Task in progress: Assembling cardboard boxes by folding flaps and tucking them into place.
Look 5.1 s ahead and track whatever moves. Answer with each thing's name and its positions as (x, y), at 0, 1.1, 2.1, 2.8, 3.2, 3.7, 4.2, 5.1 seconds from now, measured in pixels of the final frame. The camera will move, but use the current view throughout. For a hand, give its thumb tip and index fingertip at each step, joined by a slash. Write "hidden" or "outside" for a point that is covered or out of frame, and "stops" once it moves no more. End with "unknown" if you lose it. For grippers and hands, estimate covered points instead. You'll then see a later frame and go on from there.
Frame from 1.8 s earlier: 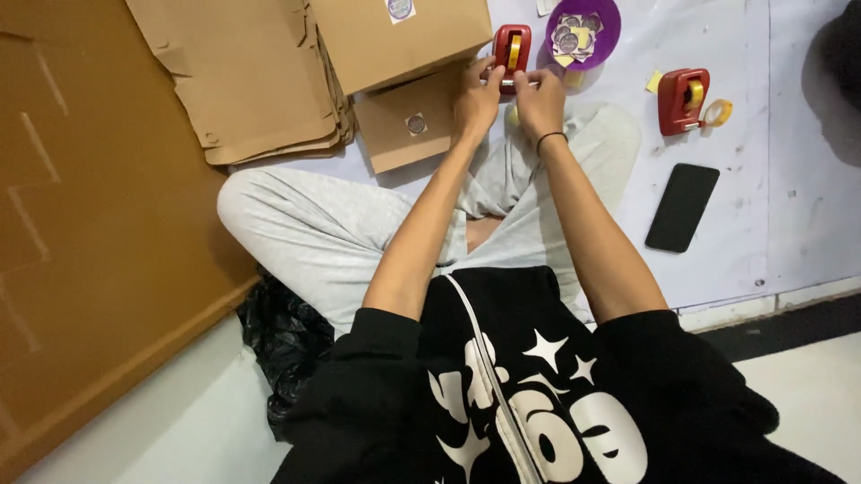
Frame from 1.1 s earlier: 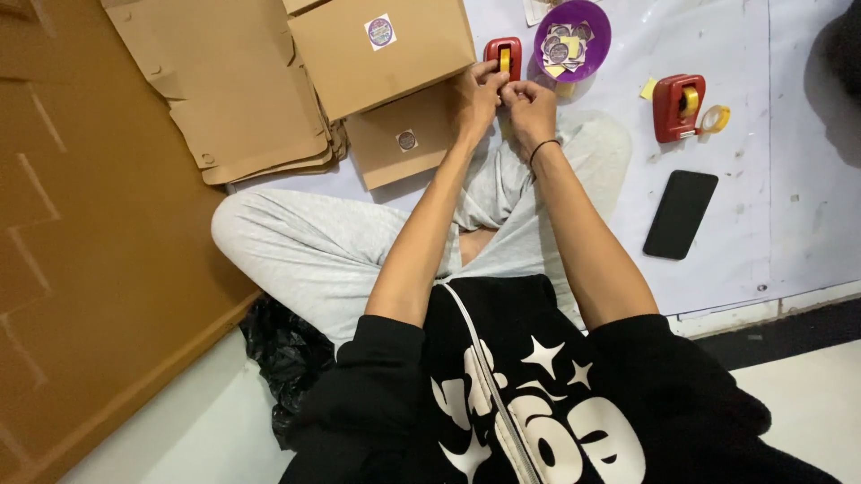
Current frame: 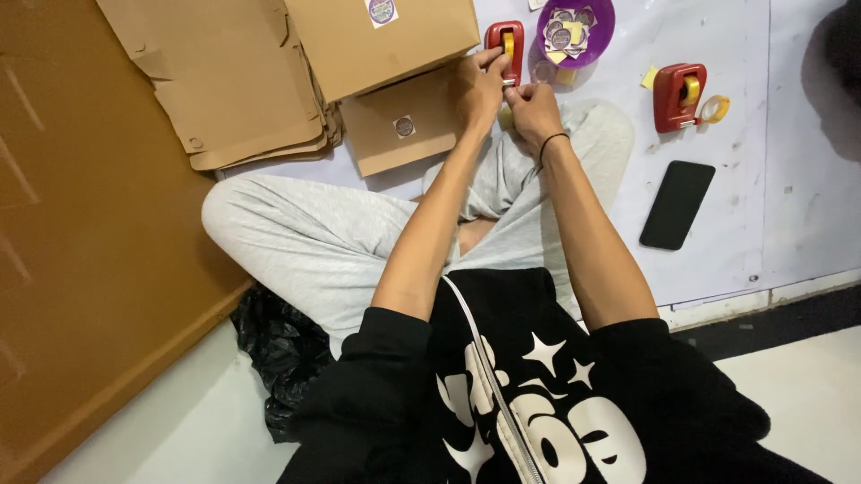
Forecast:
cardboard box with round sticker: (400, 128) (400, 128) (400, 128) (400, 128) (405, 129) (395, 174) (313, 116) (259, 106)
left hand: (503, 59)/(502, 53) (505, 72)/(500, 69) (512, 85)/(496, 80) (379, 143)/(343, 143) (387, 156)/(361, 153) (347, 214)/(317, 181) (297, 198)/(171, 143) (207, 169)/(228, 132)
right hand: (511, 92)/(506, 106) (509, 90)/(511, 102) (507, 98)/(515, 117) (457, 109)/(482, 107) (439, 123)/(465, 107) (473, 151)/(500, 131) (462, 62)/(487, 32) (456, 179)/(464, 180)

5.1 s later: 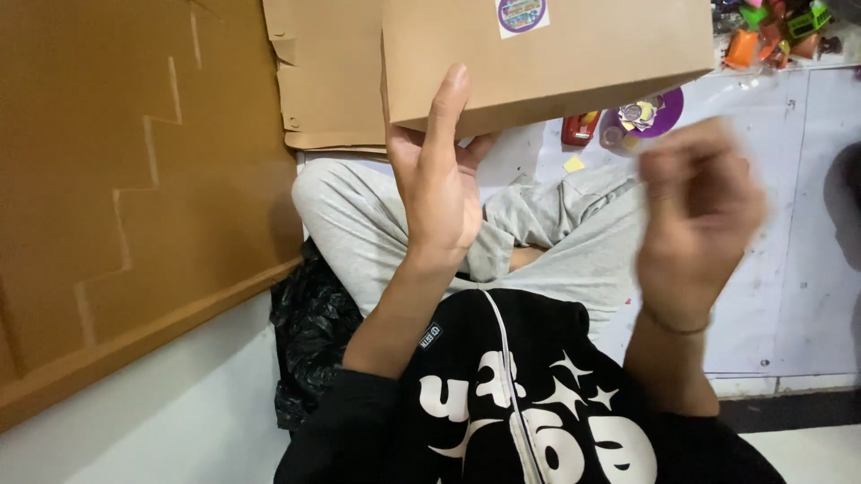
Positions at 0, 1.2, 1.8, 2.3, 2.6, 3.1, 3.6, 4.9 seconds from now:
cardboard box with round sticker: (541, 47) (547, 47) (540, 49) (527, 53) (524, 54) (531, 56) (536, 62) (546, 64)
left hand: (454, 92)/(449, 77) (470, 109)/(450, 74) (467, 113)/(433, 70) (468, 119)/(408, 71) (471, 122)/(409, 70) (463, 123)/(436, 84) (464, 123)/(450, 91) (467, 113)/(442, 96)
right hand: (646, 152)/(652, 154) (551, 122)/(549, 132) (545, 115)/(546, 135) (538, 120)/(536, 124) (536, 120)/(537, 126) (533, 126)/(533, 130) (535, 131)/(535, 128) (532, 137)/(528, 152)

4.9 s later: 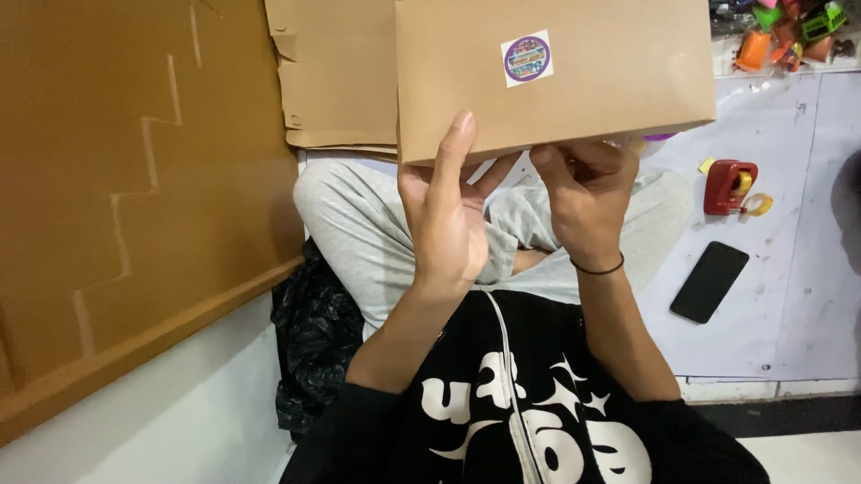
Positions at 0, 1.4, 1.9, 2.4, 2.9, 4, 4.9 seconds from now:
cardboard box with round sticker: (549, 70) (552, 62) (544, 58) (540, 62) (534, 59) (529, 51) (522, 53)
left hand: (468, 120)/(442, 101) (446, 102)/(440, 100) (437, 104)/(430, 105) (452, 118)/(428, 100) (452, 131)/(454, 97) (456, 110)/(464, 87) (468, 110)/(458, 81)
right hand: (534, 143)/(529, 158) (533, 148)/(550, 146) (536, 161)/(537, 148) (535, 144)/(540, 152) (533, 138)/(542, 153) (524, 134)/(532, 150) (523, 126)/(527, 145)

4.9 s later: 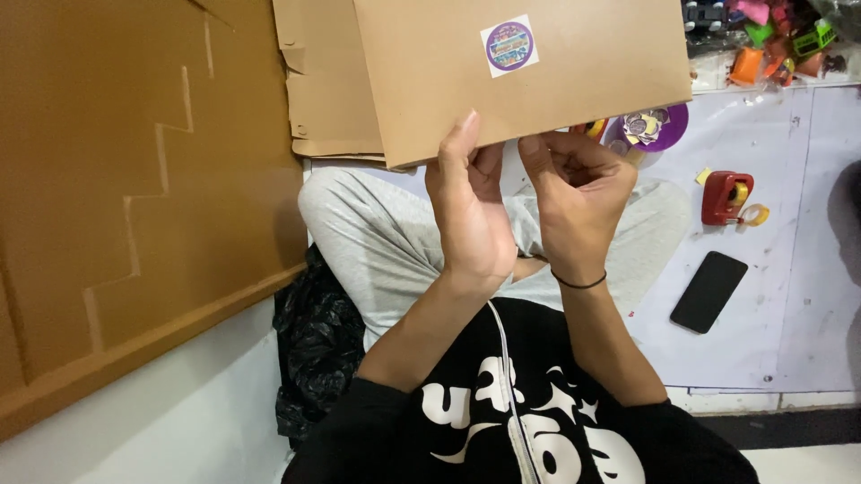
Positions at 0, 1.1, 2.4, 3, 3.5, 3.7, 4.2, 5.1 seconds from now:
cardboard box with round sticker: (522, 62) (532, 67) (542, 98) outside outside outside outside outside
left hand: (470, 116)/(461, 89) (461, 122)/(470, 112) (501, 157)/(494, 123) (464, 27)/(458, 0) (453, 7)/outside (453, 7)/outside (449, 8)/outside (412, 34)/(428, 15)
right hand: (523, 131)/(526, 151) (523, 153)/(532, 151) (629, 112)/(599, 135) outside outside outside outside outside/(587, 7)

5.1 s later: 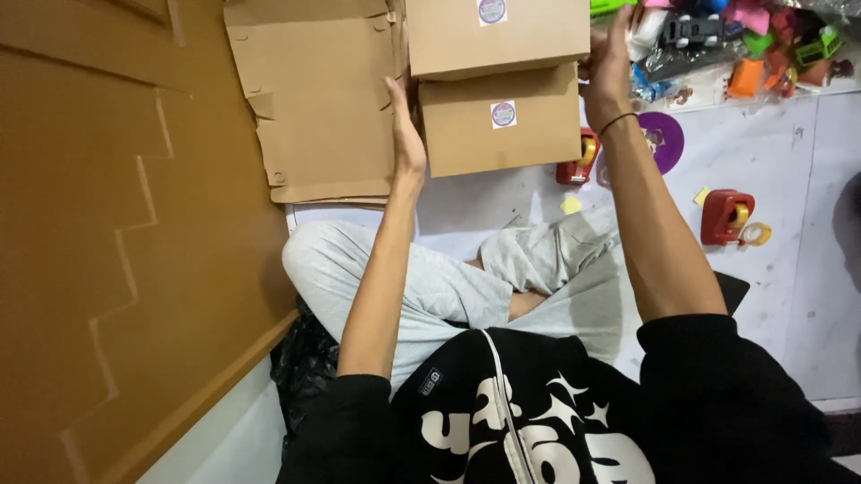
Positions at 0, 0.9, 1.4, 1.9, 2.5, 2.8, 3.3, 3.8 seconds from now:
bunch of flat cardboard blanks: (320, 102) (320, 102) (320, 102) (334, 119) (311, 108) (287, 107) (277, 110) (262, 115)
left hand: (390, 88)/(405, 63) (331, 206)/(318, 184) (314, 236)/(307, 221) (328, 167)/(299, 159) (346, 138)/(334, 132) (342, 135)/(335, 121) (327, 140)/(332, 129) (283, 143)/(282, 133)
right hand: (631, 16)/(563, 44) (689, 159)/(706, 111) (540, 220)/(530, 198) (393, 163)/(409, 150) (392, 150)/(394, 123) (355, 147)/(353, 117) (339, 158)/(332, 130) (369, 150)/(392, 113)

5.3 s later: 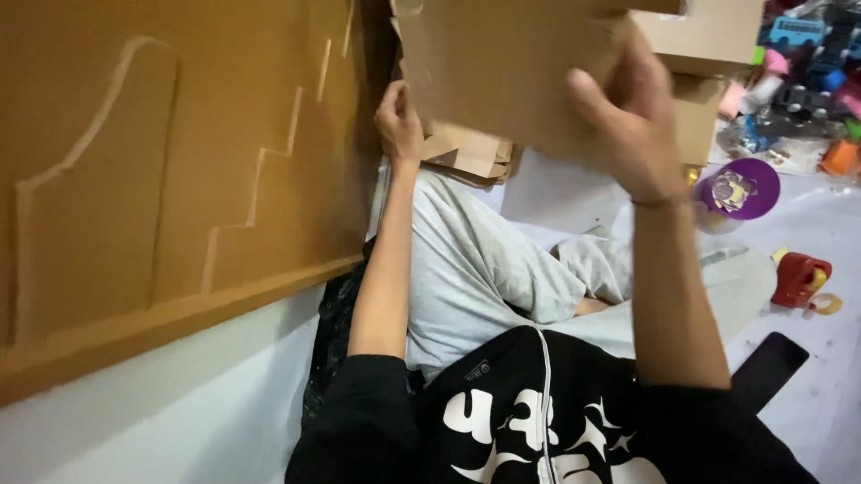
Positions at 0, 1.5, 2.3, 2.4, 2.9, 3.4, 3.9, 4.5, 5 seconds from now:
die-cut cardboard box blank: (518, 70) (675, 216) (685, 205) (687, 204) (707, 223) (698, 241) (690, 255) (687, 276) (688, 268)
bunch of flat cardboard blanks: (400, 67) (621, 41) stops
left hand: (411, 90)/(414, 85) (571, 225)/(565, 179) (569, 186)/(557, 151) (567, 187)/(553, 145) (599, 180)/(591, 136) (614, 171)/(620, 124) (602, 177)/(614, 152) (578, 204)/(613, 187) (608, 207)/(611, 150)
right hand: (573, 84)/(585, 25) (842, 258)/outside (810, 196)/(855, 138) (815, 190)/(854, 153) (855, 193)/outside (823, 199)/(824, 176) (820, 202)/(827, 165) (818, 228)/(796, 205) (785, 227)/(807, 185)

